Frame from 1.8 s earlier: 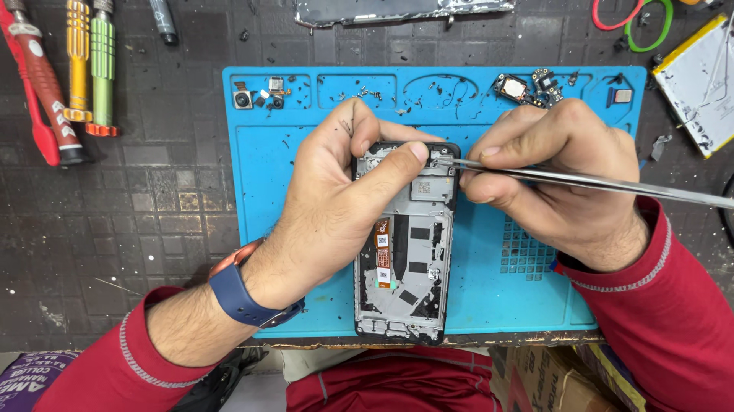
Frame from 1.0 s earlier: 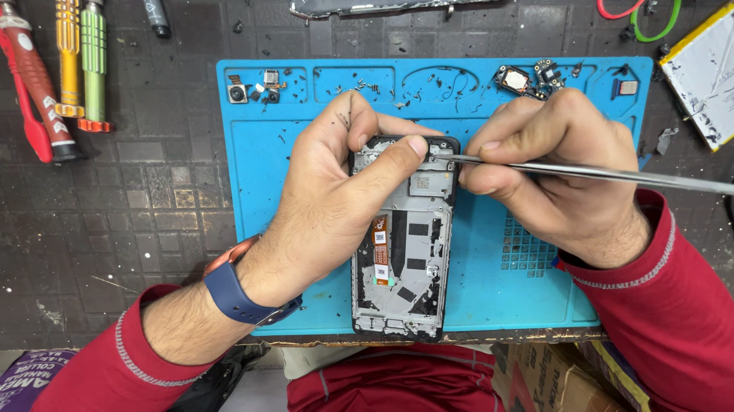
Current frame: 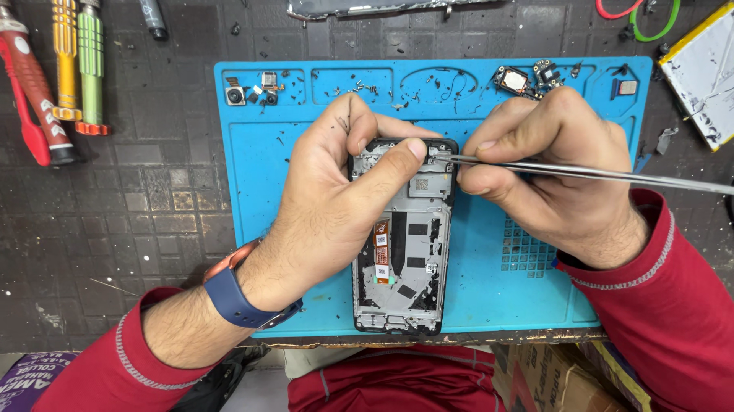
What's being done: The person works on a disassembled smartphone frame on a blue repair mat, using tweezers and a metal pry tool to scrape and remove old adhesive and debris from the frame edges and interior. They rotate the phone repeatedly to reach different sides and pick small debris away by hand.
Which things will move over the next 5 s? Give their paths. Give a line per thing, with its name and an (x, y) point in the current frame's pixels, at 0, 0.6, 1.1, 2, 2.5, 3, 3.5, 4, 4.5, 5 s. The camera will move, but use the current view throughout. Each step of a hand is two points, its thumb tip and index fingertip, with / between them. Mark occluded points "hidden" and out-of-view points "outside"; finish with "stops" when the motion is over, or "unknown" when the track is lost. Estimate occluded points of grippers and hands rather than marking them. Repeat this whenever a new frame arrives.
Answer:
disassembled smartphone frame: (401, 237) (401, 235) (403, 229) (408, 237) (418, 234) (389, 239) stops
long metal tweezers: (591, 174) (578, 144) (598, 134) (597, 97) (584, 62) (545, 70) (528, 92) (518, 96) (472, 126) (509, 95)
left hand: (414, 145)/(357, 155) (415, 147)/(361, 154) (419, 143)/(383, 143) (421, 173)/(427, 129) (433, 174)/(409, 132) (446, 189)/(417, 121) (444, 194)/(421, 129) (427, 199)/(402, 137) (426, 189)/(408, 129) (436, 192)/(407, 125)
right hand: (463, 181)/(512, 149) (475, 164)/(504, 143) (476, 146)/(511, 122) (476, 148)/(505, 129) (503, 136)/(495, 134) (486, 151)/(484, 140) (467, 176)/(471, 159) (462, 179)/(467, 161) (446, 192)/(456, 176) (459, 169)/(464, 159)

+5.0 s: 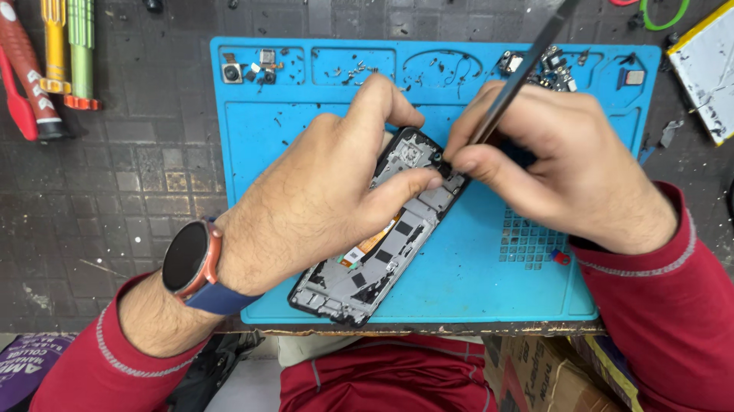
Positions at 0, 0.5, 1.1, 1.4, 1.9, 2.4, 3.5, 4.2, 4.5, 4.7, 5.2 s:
disassembled smartphone frame: (381, 229) (390, 219) (401, 241) stops
long metal tweezers: (513, 84) (592, 76) (559, 92) (560, 98) (563, 104) (568, 111) (567, 128) (565, 127) (567, 129) stops
left hand: (435, 181)/(408, 112) (419, 156)/(380, 106) (402, 162)/(372, 150) (403, 163)/(374, 152) (410, 157)/(381, 144) stops
right hand: (459, 159)/(465, 149) (485, 138)/(487, 118) (467, 143)/(479, 119) (463, 146)/(476, 121) (458, 146)/(473, 122) (461, 147)/(481, 120) (460, 151)/(485, 132) (454, 156)/(481, 128) (455, 153)/(484, 132) stops

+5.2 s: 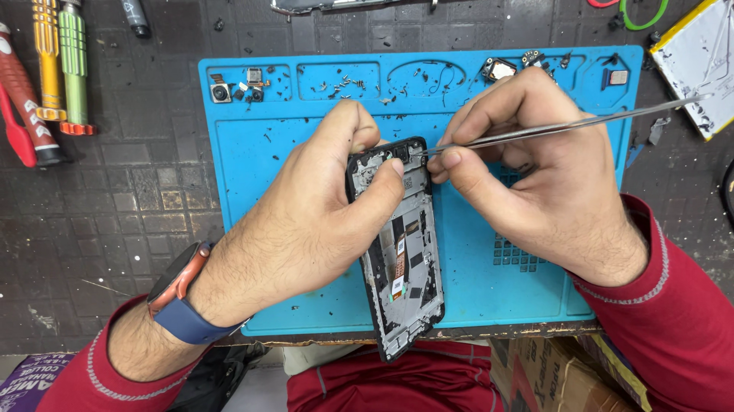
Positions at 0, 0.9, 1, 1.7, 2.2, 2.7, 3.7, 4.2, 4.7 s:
disassembled smartphone frame: (397, 245) (397, 245) (397, 245) (396, 245) (397, 245) (399, 243) (402, 232) stops
long metal tweezers: (560, 126) (557, 129) (556, 128) (562, 123) (571, 112) (594, 102) (590, 109) (603, 100) (569, 102)
left hand: (400, 165)/(371, 151) (401, 167)/(369, 151) (399, 168)/(368, 152) (399, 167)/(368, 151) (400, 166)/(370, 150) (399, 168)/(370, 148) (423, 158)/(421, 153) (381, 115)/(397, 130) (388, 118)/(383, 121)
right hand: (451, 155)/(476, 134) (450, 159)/(473, 134) (449, 160)/(473, 136) (452, 153)/(475, 134) (460, 152)/(477, 137) (479, 138)/(501, 117) (477, 141)/(510, 105) (497, 137)/(517, 105) (477, 152)/(486, 130)

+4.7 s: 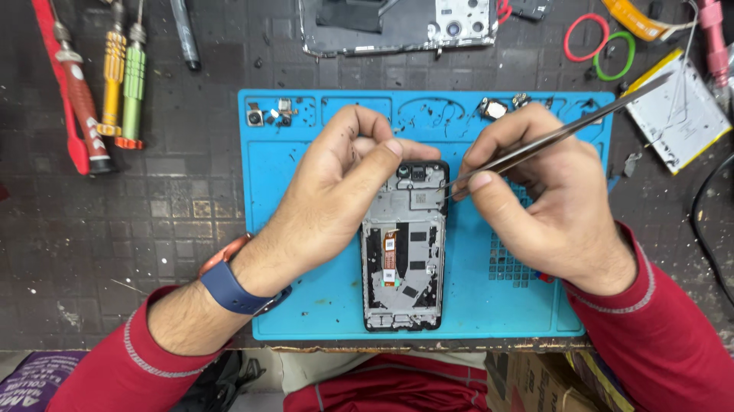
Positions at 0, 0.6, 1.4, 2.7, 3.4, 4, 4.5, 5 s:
disassembled smartphone frame: (404, 246) (406, 248) (409, 250) (403, 236) (400, 234) (395, 210) (396, 181) (390, 220)
long metal tweezers: (555, 136) (565, 141) (576, 149) (479, 188) (476, 187) (554, 163) (564, 217) (597, 223)
left hand: (397, 145)/(392, 147) (432, 191)/(400, 148) (427, 181)/(399, 143) (418, 161)/(388, 131) (416, 159)/(384, 130) (405, 140)/(358, 104) (337, 103)/(325, 88) (412, 249)/(417, 169)
right hand: (475, 177)/(483, 158) (480, 166)/(494, 153) (499, 172)/(496, 167) (451, 229)/(461, 222) (444, 235)/(452, 223) (491, 203)/(499, 182) (475, 240)/(493, 208) (536, 247)/(564, 204)

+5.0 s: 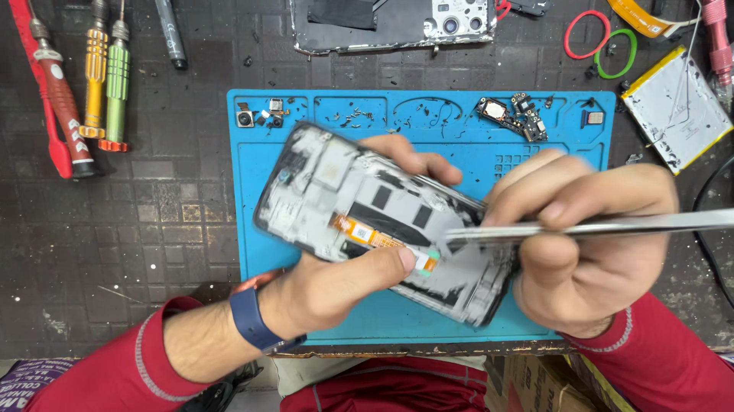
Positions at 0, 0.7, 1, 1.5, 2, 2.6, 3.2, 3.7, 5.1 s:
disassembled smartphone frame: (384, 223) (376, 229) (374, 228) (373, 222) (366, 214) (344, 195) (352, 199) (360, 213) (340, 199)
long metal tweezers: (596, 228) (579, 228) (576, 228) (568, 243) (555, 220) (528, 197) (535, 151) (528, 134) (525, 155)
left hand: (407, 253)/(412, 171) (418, 256)/(393, 187) (418, 255)/(394, 184) (413, 250)/(389, 174) (402, 241)/(384, 164) (371, 219)/(374, 136) (375, 234)/(396, 150) (379, 247)/(402, 174) (349, 232)/(378, 159)
right hand: (534, 253)/(562, 207) (498, 216)/(553, 195) (498, 214)/(556, 195) (482, 212)/(525, 201) (473, 214)/(526, 193) (461, 197)/(497, 184) (498, 153)/(505, 157) (479, 154)/(630, 44) (479, 168)/(491, 149)

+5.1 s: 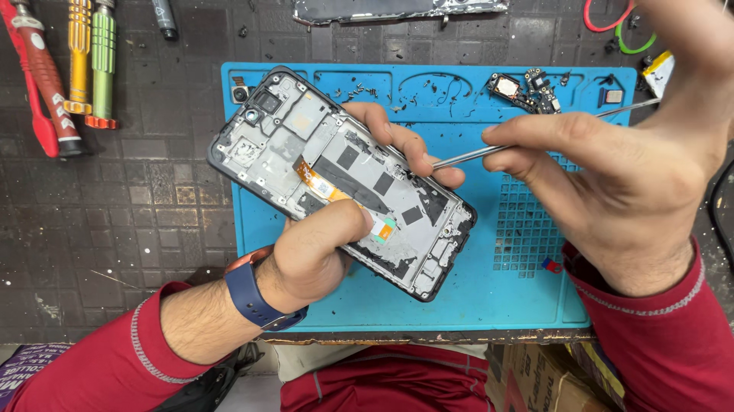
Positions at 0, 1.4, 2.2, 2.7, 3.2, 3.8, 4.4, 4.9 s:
disassembled smartphone frame: (342, 183) (325, 157) (321, 161) (321, 157) (325, 160) (320, 157) (324, 165) (329, 167)
long metal tweezers: (537, 137) (499, 144) (491, 165) (485, 156) (475, 171) (480, 160) (485, 173) (482, 173)
left hand: (351, 217)/(381, 141) (359, 202)/(367, 128) (368, 204)/(368, 139) (359, 203)/(365, 133) (360, 207)/(365, 137) (359, 207)/(366, 133) (357, 211)/(371, 136) (358, 216)/(375, 134)
right hand: (487, 151)/(502, 130) (474, 153)/(482, 138) (462, 171)/(490, 151) (454, 155)/(461, 141) (465, 168)/(469, 148) (453, 167)/(453, 142) (444, 176)/(468, 153) (453, 172)/(452, 149)

